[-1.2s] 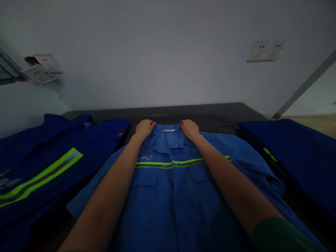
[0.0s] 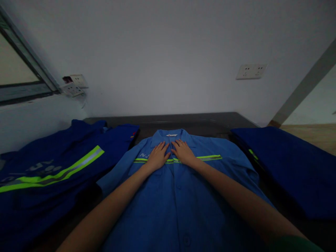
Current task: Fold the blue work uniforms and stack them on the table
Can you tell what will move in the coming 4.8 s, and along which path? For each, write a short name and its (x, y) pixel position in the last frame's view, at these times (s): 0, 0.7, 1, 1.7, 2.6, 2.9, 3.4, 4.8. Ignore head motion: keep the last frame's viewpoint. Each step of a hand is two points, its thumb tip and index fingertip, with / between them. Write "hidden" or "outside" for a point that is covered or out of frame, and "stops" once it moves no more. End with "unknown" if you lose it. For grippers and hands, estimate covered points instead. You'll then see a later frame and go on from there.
light blue short-sleeved work shirt: (177, 185) (178, 189) (177, 192) (177, 192) (177, 194) (178, 196) (179, 197) (177, 192)
left hand: (170, 153)/(169, 145) (174, 170)/(172, 159) (158, 164)/(163, 161) (101, 158)/(102, 153) (114, 150)/(117, 151) (105, 157)/(110, 152) (100, 164)/(104, 157) (95, 149)/(94, 157)
right hand: (172, 150)/(173, 142) (173, 155)/(171, 148) (167, 159)/(165, 152) unknown

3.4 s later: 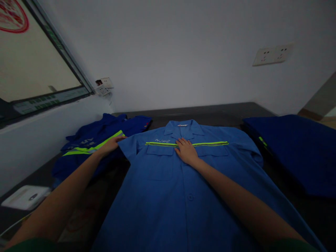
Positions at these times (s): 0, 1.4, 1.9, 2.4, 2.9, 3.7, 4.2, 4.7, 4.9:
left hand: (128, 144)/(129, 140) (123, 134)/(122, 140) (118, 138)/(118, 141) (122, 146)/(119, 141) (126, 154)/(121, 146) (123, 153)/(120, 149) (119, 142)/(119, 137) (114, 147)/(117, 145) (126, 143)/(129, 137)
right hand: (175, 148)/(176, 142) (165, 131)/(165, 128) unknown

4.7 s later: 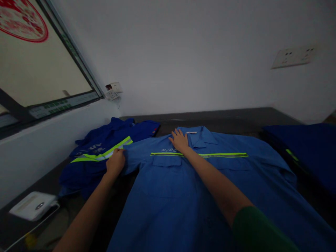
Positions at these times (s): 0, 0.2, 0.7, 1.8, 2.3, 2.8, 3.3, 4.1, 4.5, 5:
light blue short-sleeved work shirt: (198, 183) (197, 185) (198, 187) (198, 183) (190, 182) (190, 182) (187, 182) (189, 180) (187, 180) (185, 182)
left hand: (122, 154)/(125, 152) (134, 150)/(137, 144) (140, 154)/(140, 146) (240, 144)/(240, 134) (237, 145)/(241, 134) (240, 144)/(240, 135) (241, 143)/(241, 138) (254, 152)/(251, 144) (254, 152)/(252, 144) (242, 146)/(241, 140)
right hand: (170, 138)/(172, 132) (168, 142)/(170, 136) (187, 149)/(184, 143) (270, 145)/(263, 139) (246, 149)/(252, 148) (258, 147)/(259, 145) (286, 141)/(286, 134) (299, 175)/(290, 157) (309, 178)/(298, 171) (260, 154)/(259, 146)

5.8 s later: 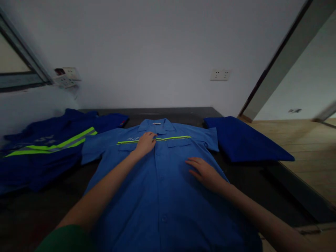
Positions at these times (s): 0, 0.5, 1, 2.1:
left hand: (156, 140)/(159, 137) (152, 144)/(155, 139) (153, 144)/(155, 140) (149, 141)/(153, 138)
right hand: (189, 170)/(184, 161) (158, 135)/(154, 134) (156, 135)/(155, 134) (158, 137)/(155, 133)

